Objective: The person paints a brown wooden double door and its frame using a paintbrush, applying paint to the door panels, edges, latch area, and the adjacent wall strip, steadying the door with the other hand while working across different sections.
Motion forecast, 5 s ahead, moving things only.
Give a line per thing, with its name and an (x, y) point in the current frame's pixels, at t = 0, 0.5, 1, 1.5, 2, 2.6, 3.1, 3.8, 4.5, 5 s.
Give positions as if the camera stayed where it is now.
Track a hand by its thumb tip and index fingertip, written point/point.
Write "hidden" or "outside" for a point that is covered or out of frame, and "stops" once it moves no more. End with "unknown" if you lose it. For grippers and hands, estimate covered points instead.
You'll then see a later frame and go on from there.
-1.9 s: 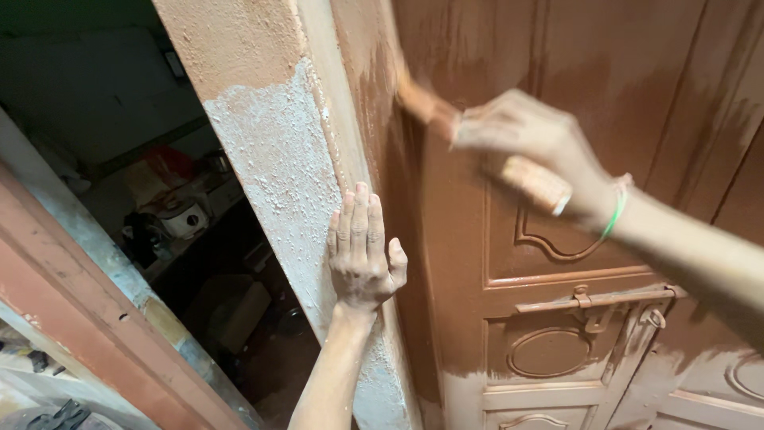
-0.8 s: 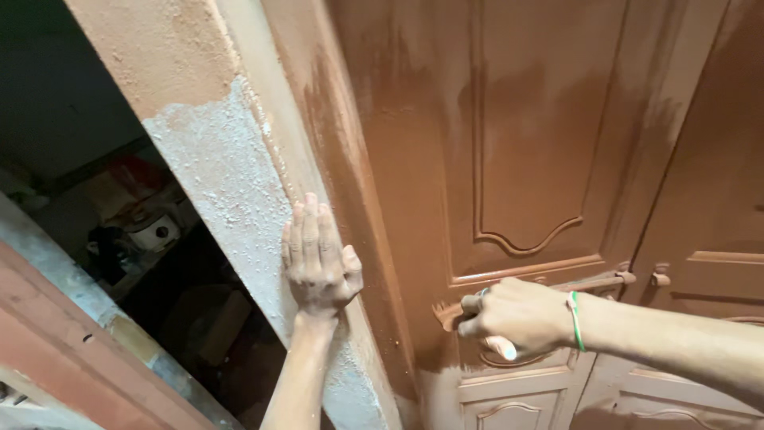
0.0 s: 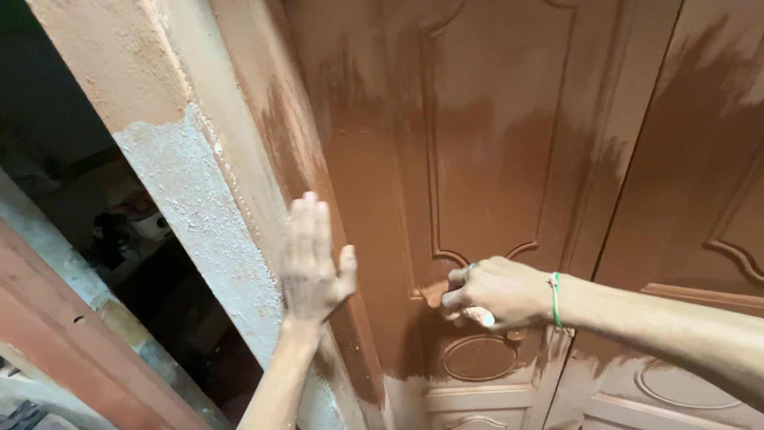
paintbrush: (454, 301) (535, 96) (545, 143) (522, 294) (551, 90) (538, 80) (600, 303) (634, 258) (651, 237) (761, 70)
left hand: (346, 246)/(317, 204) (426, 213)/(389, 160) (432, 209)/(400, 157) (445, 208)/(415, 157) (440, 206)/(408, 157) (437, 210)/(405, 162) (503, 207)/(475, 155) (543, 212)/(518, 156) (551, 211)/(526, 155) (557, 211)/(532, 154)
right hand: (467, 312)/(447, 308) (553, 116)/(526, 106) (564, 162)/(529, 153) (532, 311)/(514, 306) (570, 99)/(555, 97) (551, 111)/(534, 94) (623, 326)/(600, 311) (648, 281)/(624, 268) (672, 271)/(646, 247) outside

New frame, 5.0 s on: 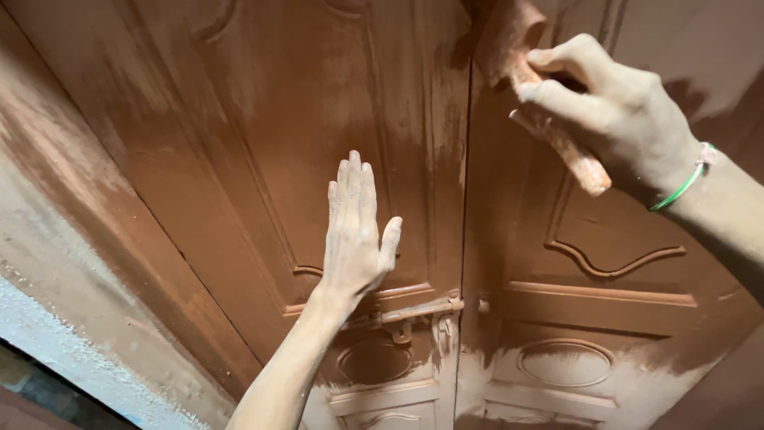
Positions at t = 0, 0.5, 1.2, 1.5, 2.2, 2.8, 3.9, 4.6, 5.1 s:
paintbrush: (528, 84) (516, 178) (509, 210) (523, 160) (507, 116) (485, 66) (469, 262) (469, 266) (467, 193)
left hand: (396, 221)/(363, 165) (402, 224)/(369, 168) (410, 227)/(378, 172) (405, 231)/(373, 180) (397, 224)/(366, 171) (380, 217)/(348, 161) unknown
right hand: (546, 126)/(534, 102) (521, 203)/(502, 180) (512, 222)/(501, 216) (531, 189)/(515, 179) (525, 155)/(503, 149) (506, 93)/(487, 81) (488, 282)/(459, 266) (481, 287)/(464, 276) (487, 217)/(467, 211)

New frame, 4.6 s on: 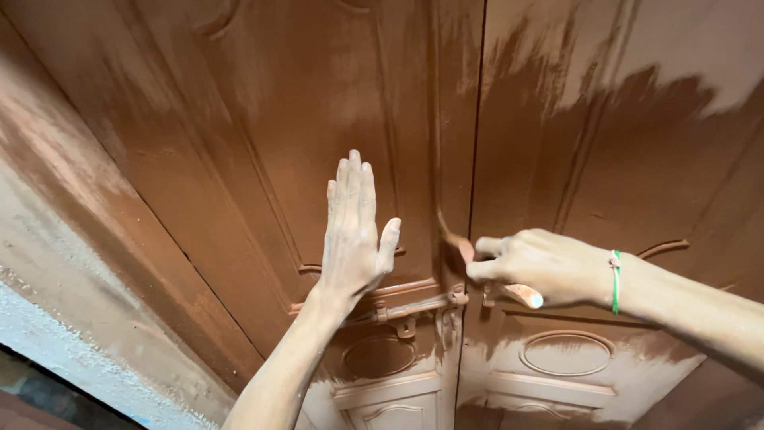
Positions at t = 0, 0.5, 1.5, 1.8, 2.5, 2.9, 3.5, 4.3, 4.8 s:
paintbrush: (477, 263) (477, 190) (510, 167) (513, 164) (449, 93) (401, 203) (373, 290) (404, 349) (736, 174)
left hand: (396, 221)/(363, 163) (403, 221)/(370, 163) (401, 221)/(370, 163) (402, 222)/(371, 165) (362, 229)/(326, 173) (330, 231)/(291, 177) (313, 241)/(279, 189) (325, 263)/(287, 204) (549, 208)/(524, 141)
right hand: (490, 283)/(474, 272) (498, 213)/(479, 208) (524, 184)/(493, 170) (533, 176)/(503, 159) (459, 135)/(447, 94) (412, 231)/(388, 210) (383, 313)/(370, 300) (429, 373)/(420, 371) (758, 202)/(725, 187)

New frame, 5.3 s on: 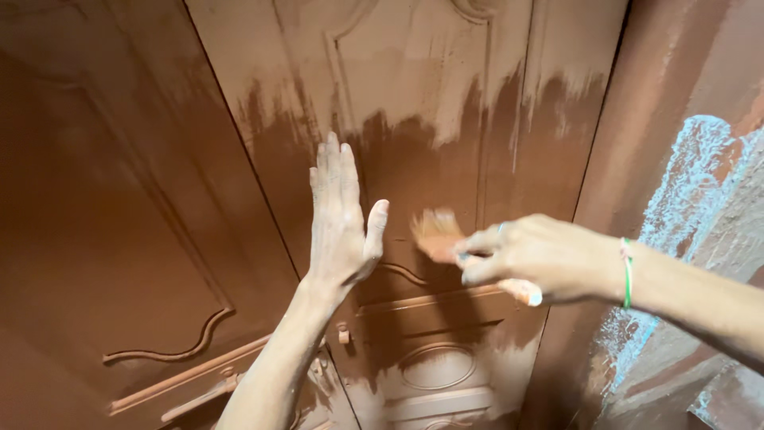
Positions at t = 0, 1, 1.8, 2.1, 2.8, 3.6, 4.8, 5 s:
paintbrush: (468, 257) (540, 97) (489, 57) (406, 222) (338, 162) (350, 218) (330, 74) (346, 191)
left hand: (385, 203)/(344, 145) (374, 202)/(332, 146) (337, 196)/(291, 142) (323, 195)/(278, 139) (292, 198)/(248, 142) (297, 196)/(254, 138) (266, 206)/(223, 151) (271, 206)/(227, 150)
right hand: (490, 283)/(458, 280) (532, 127)/(537, 112) (485, 71)/(476, 52) (423, 242)/(413, 239) (352, 199)/(335, 177) (357, 252)/(334, 241) (351, 101)/(323, 86) (364, 217)/(331, 200)

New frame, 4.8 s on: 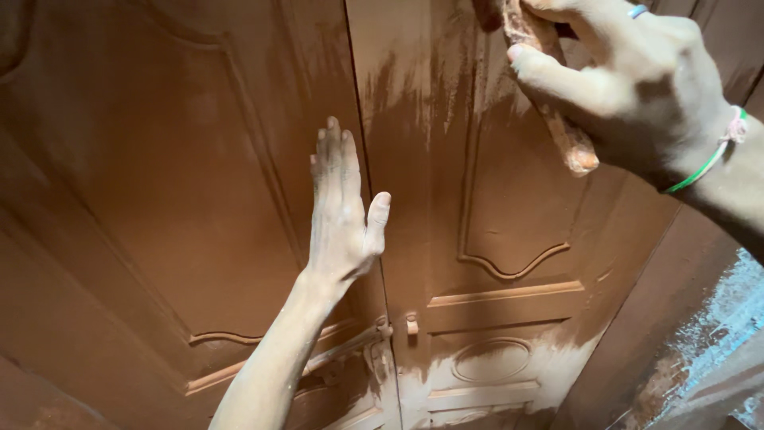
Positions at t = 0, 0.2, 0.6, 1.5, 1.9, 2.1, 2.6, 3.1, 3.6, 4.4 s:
paintbrush: (531, 54) (488, 182) (502, 98) (467, 66) (433, 181) (481, 72) (459, 233) (529, 201) (537, 346) (508, 365)
left hand: (389, 192)/(345, 132) (394, 193)/(350, 131) (398, 191)/(354, 128) (369, 193)/(321, 133) (366, 195)/(318, 132) (370, 197)/(322, 134) (388, 198)/(343, 136) (419, 238)/(384, 184) (437, 340)/(409, 297) (417, 346)/(392, 308)
right hand: (544, 84)/(524, 66) (504, 210)/(471, 190) (524, 124)/(502, 101) (469, 93)/(462, 88) (453, 196)/(431, 178) (486, 61)/(461, 33) (474, 257)/(455, 236) (536, 241)/(536, 234) (539, 382)/(549, 380) (515, 392)/(504, 385)

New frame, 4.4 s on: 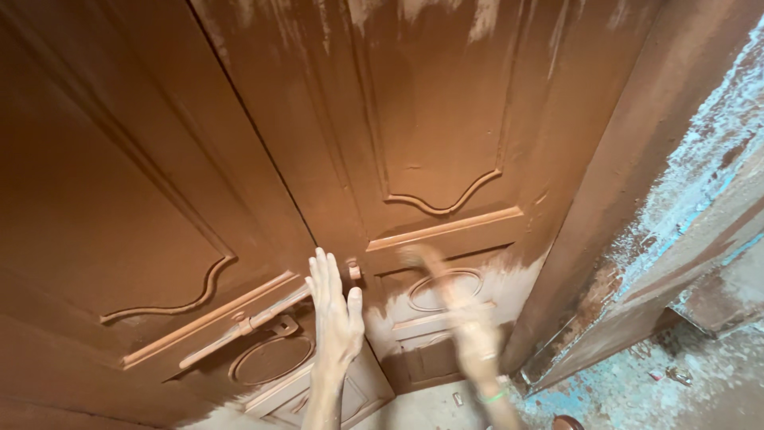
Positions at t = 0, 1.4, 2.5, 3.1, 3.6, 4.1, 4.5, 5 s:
paintbrush: (451, 293) (423, 340) (547, 290) (539, 335) (541, 291) (545, 278) (512, 344) (532, 282)
left hand: (356, 288)/(329, 254) (426, 387)/(418, 352) (479, 309)/(453, 280) (488, 301)/(460, 269) (480, 300)/(451, 270) (475, 299)/(448, 268) (473, 299)/(447, 269) (469, 305)/(455, 299)
right hand: (458, 316)/(447, 311) (424, 360)/(424, 340) (542, 312)/(541, 285) (528, 337)/(524, 315) (529, 307)/(532, 284) (536, 311)/(539, 280) (497, 350)/(496, 326) (526, 312)/(534, 290)

